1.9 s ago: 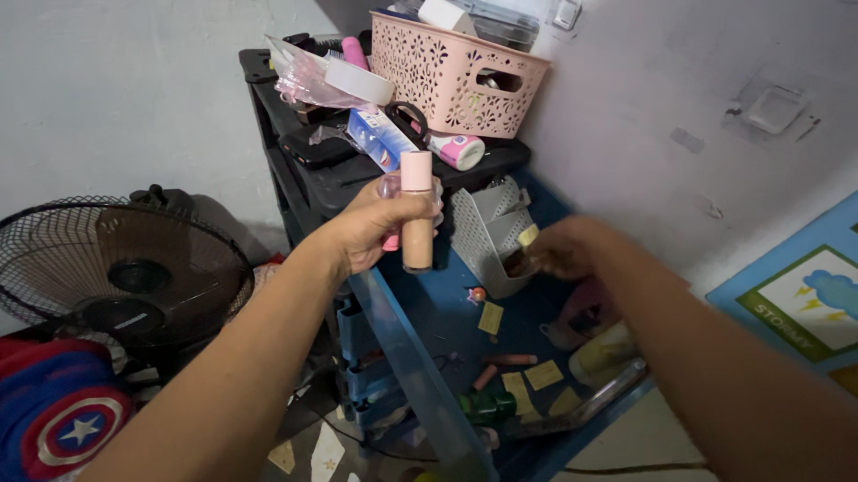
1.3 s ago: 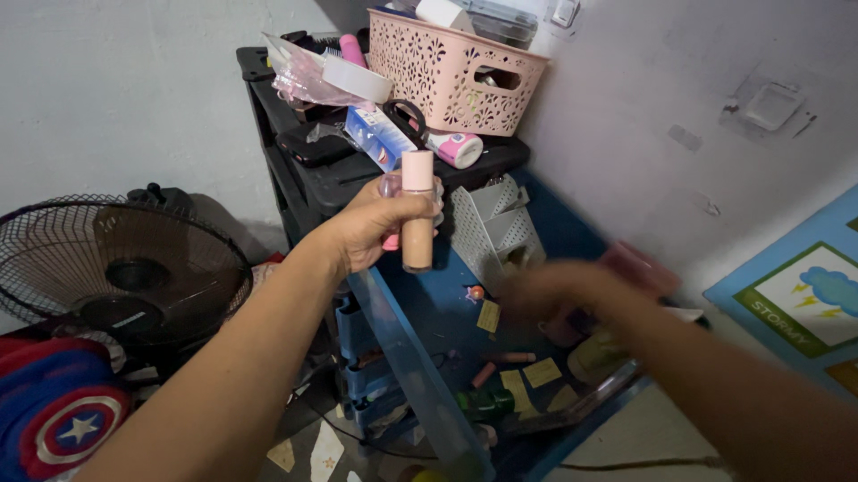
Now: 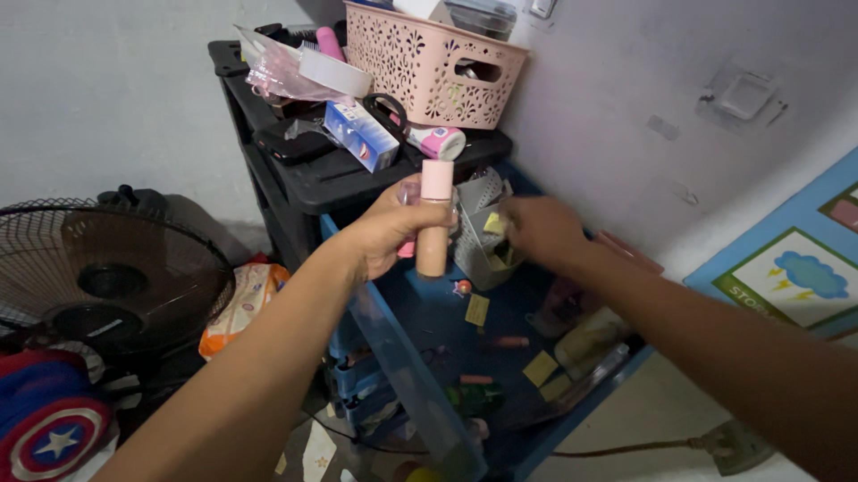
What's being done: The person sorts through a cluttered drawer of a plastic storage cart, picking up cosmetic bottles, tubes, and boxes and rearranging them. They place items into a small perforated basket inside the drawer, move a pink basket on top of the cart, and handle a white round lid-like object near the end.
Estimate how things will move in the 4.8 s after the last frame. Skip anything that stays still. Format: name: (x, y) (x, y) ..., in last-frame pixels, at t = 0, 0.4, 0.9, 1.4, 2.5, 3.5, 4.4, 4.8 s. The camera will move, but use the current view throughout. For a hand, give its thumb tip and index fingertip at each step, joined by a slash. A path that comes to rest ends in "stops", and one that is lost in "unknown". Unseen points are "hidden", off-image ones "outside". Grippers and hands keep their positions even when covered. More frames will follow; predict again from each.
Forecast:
foundation bottle bunched with small cosmetics: (433, 221) (430, 220) (430, 222) (438, 232) (403, 191) (388, 191) (390, 195) (377, 193)
coral lip gloss tube: (505, 341) (505, 341) (488, 289) (469, 235) (425, 163) (405, 153) (405, 161) (389, 158)
small yellow packet: (496, 224) (499, 250) stops
small green bottle: (475, 396) (475, 396) (475, 396) (475, 396) (475, 396) (475, 396) (474, 189) (461, 203)
short pink lipstick tube: (476, 380) (476, 380) (476, 380) (476, 380) (476, 380) (476, 380) (476, 380) (464, 306)
left hand: (449, 216)/(447, 194) (448, 217)/(447, 197) (448, 219)/(445, 198) (452, 226)/(464, 205) (431, 168)/(424, 157) (404, 163)/(410, 155) (409, 168)/(409, 159) (394, 167)/(395, 156)
right hand: (506, 223)/(502, 214) (513, 256)/(507, 249) (496, 343)/(504, 338) (481, 219)/(484, 230) (419, 364)/(419, 358) (511, 200)/(506, 199) (486, 182)/(484, 160) (473, 311)/(459, 291)

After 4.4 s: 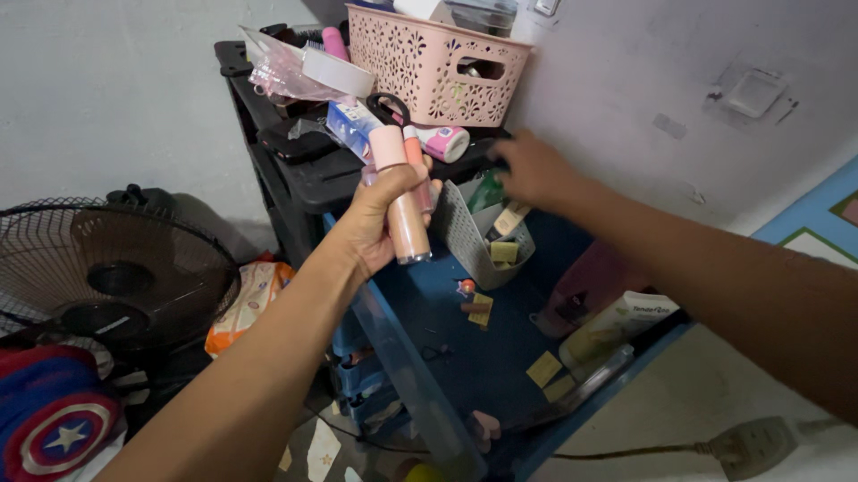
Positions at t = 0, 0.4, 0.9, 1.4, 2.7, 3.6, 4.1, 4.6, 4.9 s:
foundation bottle bunched with small cosmetics: (401, 197) (388, 194) (386, 198) (380, 204) (390, 202) (390, 204) (394, 203) (401, 202) (406, 205)
coral lip gloss tube: (417, 163) (403, 161) (402, 164) (397, 169) (406, 168) (406, 170) (410, 168) (417, 168) (425, 172)
small green bottle: (485, 191) (472, 206) stops
small orange ball trinket: (466, 287) (466, 287) hidden hidden hidden hidden (542, 348) stops
left hand: (420, 170)/(420, 160) (405, 169)/(407, 157) (404, 171)/(406, 159) (398, 177)/(398, 162) (407, 174)/(413, 165) (409, 177)/(413, 169) (412, 175)/(417, 168) (420, 177)/(426, 169) (428, 180)/(432, 170)
right hand: (496, 184)/(496, 161) (482, 313)/(468, 292) (475, 300)/(470, 292) (503, 266)/(493, 261) (455, 338)/(448, 327) (459, 365)/(454, 352) (535, 344)/(533, 338) (501, 441)/(468, 425) (499, 456)/(465, 444)

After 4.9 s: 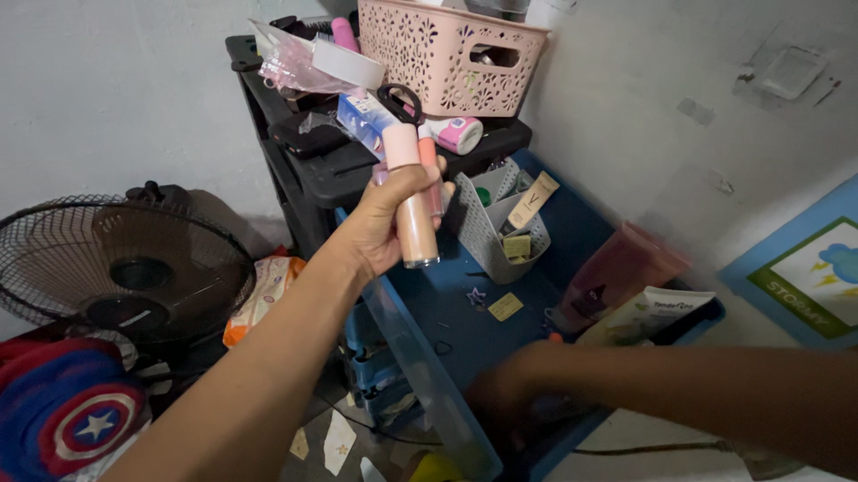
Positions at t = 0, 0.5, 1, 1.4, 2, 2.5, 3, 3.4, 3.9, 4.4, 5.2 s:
foundation bottle bunched with small cosmetics: (410, 197) (413, 195) (413, 195) (412, 195) (403, 195) (368, 182) (288, 203) (291, 212) (340, 205) (345, 185) (390, 142)
coral lip gloss tube: (429, 162) (433, 161) (432, 160) (430, 160) (419, 160) (382, 146) (297, 160) (299, 169) (353, 164) (357, 144) (396, 97)
pink hair clip: hidden hidden hidden (488, 240) (512, 180) (505, 192) hidden hidden hidden hidden hidden
thin black hair tie: hidden hidden hidden hidden hidden hidden (411, 249) (413, 252) (437, 218) stops
left hand: (431, 170)/(436, 160) (436, 169)/(440, 158) (435, 170)/(441, 160) (433, 167)/(439, 160) (421, 168)/(428, 159) (383, 151)/(390, 141) (299, 172)/(311, 161) (298, 181)/(313, 170) (353, 173)/(364, 163) (359, 151)/(363, 141) (408, 108)/(400, 108)
right hand: (510, 448)/(476, 436) (503, 452)/(473, 450) (499, 453)/(471, 447) (501, 239)/(498, 246) (523, 175)/(516, 167) (526, 192)/(516, 187) (410, 259)/(422, 247) (430, 255)/(437, 267) (459, 139)/(460, 152) (462, 76)/(469, 83) (418, 116)/(412, 126)

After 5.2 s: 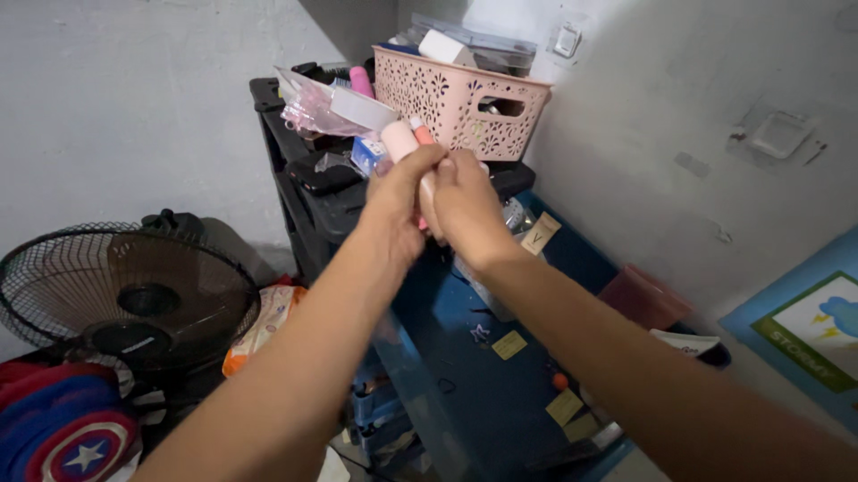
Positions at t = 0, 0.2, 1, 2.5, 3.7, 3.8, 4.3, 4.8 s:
foundation bottle bunched with small cosmetics: (418, 181) (394, 119) hidden (413, 140) stops
pink perforated basket: (459, 104) (459, 104) (459, 104) (459, 104) (484, 104) (501, 104) (577, 286) (537, 386)
stack of clear plastic cases: (485, 46) (485, 46) (485, 46) (485, 46) (514, 5) (538, 5) (659, 169) (532, 285)
blue notebook: hidden (401, 38) (401, 38) (401, 38) (438, 32) (459, 26) (540, 186) (476, 321)
white charger plug: (446, 48) (446, 48) (446, 48) (446, 48) (506, 59) (532, 60) (666, 266) (533, 365)
blue and white carton: (367, 154) (367, 154) (367, 154) (351, 105) (356, 109) (361, 109) (374, 122) (374, 122)
white tape roll: (362, 110) hidden hidden (362, 145) (357, 135) (361, 136) (372, 153) (372, 153)
white round lid: hidden hidden (282, 65) (285, 82) (305, 90) stops
pink translucent plastic pouch: (310, 107) (310, 107) hidden hidden (286, 129) (290, 130) (318, 152) (318, 152)
left hand: (437, 151)/(429, 150) (410, 83)/(396, 82) (394, 20)/(389, 30) (334, 112)/(289, 103) (365, 137)/(314, 112) (371, 137)/(320, 112) (400, 180)/(392, 152) (433, 238)/(419, 247)
right hand: (446, 159)/(439, 167) (421, 105)/(405, 113) (391, 70)/(388, 63) (444, 113)/(445, 86) (543, 110)/(530, 98) (566, 120)/(552, 100) (735, 306)/(688, 252) (606, 377)/(572, 339)

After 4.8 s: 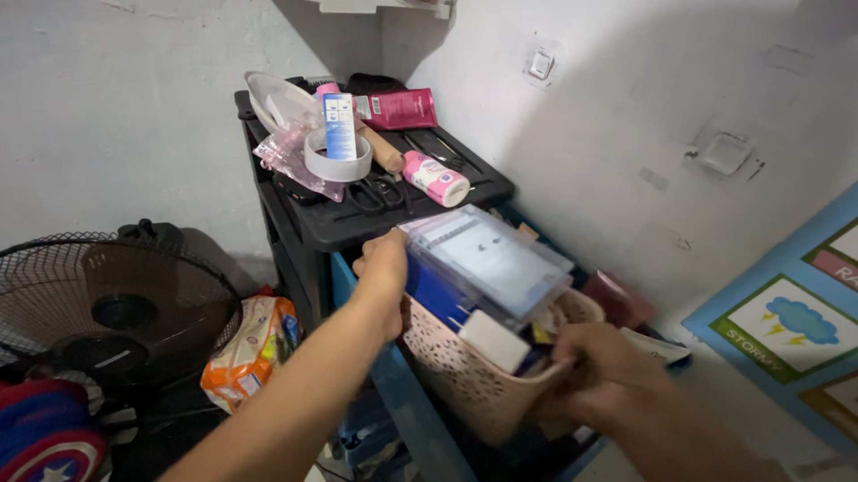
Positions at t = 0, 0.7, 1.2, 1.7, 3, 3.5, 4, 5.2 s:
pink perforated basket: (489, 345) (467, 295) stops
stack of clear plastic cases: (485, 262) (444, 280) (487, 287) (393, 105) (491, 432) (537, 323) (511, 338) (495, 360)
clear plastic case with pink insert: (590, 387) (590, 387) (590, 387) (590, 387) (590, 387) (590, 387) hidden (531, 438)
blue notebook: (436, 292) (431, 257) stops
white charger plug: (493, 340) (442, 336) stops
left hand: (400, 231)/(388, 241) (413, 237)/(370, 251) (461, 241)/(471, 254) (386, 91)/(332, 44) (472, 227)/(484, 225) (536, 321)/(537, 282) (500, 328)/(503, 288) (496, 339)/(483, 312)
right hand: (558, 348)/(530, 319) (468, 276)/(488, 251) (479, 247)/(471, 270) (417, 88)/(402, 57) (530, 443)/(460, 411) (565, 357)/(543, 296) (573, 438)/(559, 388) (545, 446)/(539, 427)

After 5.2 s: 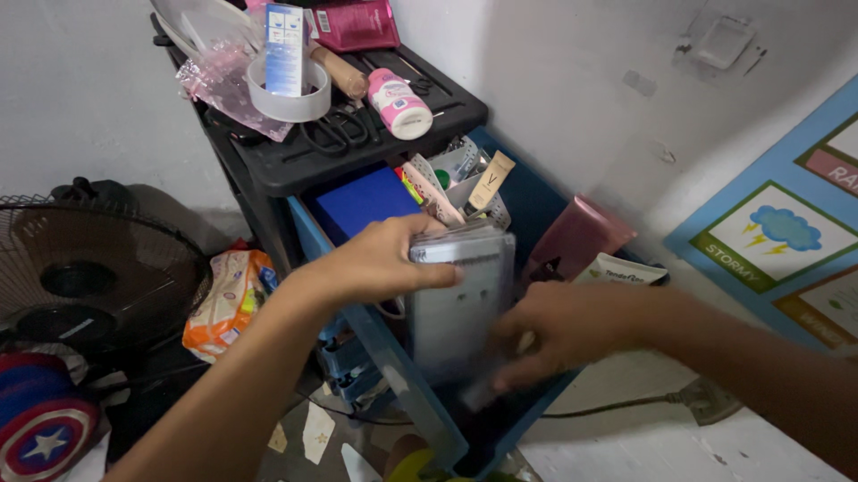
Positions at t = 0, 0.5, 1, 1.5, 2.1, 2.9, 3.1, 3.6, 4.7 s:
stack of clear plastic cases: (460, 301) (448, 240) (420, 127) (453, 160) (474, 372) (501, 368) stops
clear plastic case with pink insert: (493, 379) (475, 247) (426, 167) (453, 172) (465, 360) (488, 343) stops
blue notebook: (365, 209) (365, 209) (365, 209) (365, 209) (365, 209) (384, 225) (400, 229) (475, 208) (441, 205)
left hand: (455, 281)/(443, 254) (439, 177)/(439, 173) (440, 136)/(345, 34) (437, 133)/(401, 92) (380, 148)/(394, 144) (364, 194)/(375, 171) (365, 198)/(377, 179) (426, 218)/(437, 178) (419, 202)/(412, 183)
right hand: (509, 385)/(506, 364) (548, 212)/(536, 228) (463, 133)/(483, 70) (471, 193)/(467, 113) (504, 389)/(440, 345) (416, 226)/(416, 218) (440, 214)/(435, 218) (536, 186)/(533, 215) (533, 164)/(539, 155)

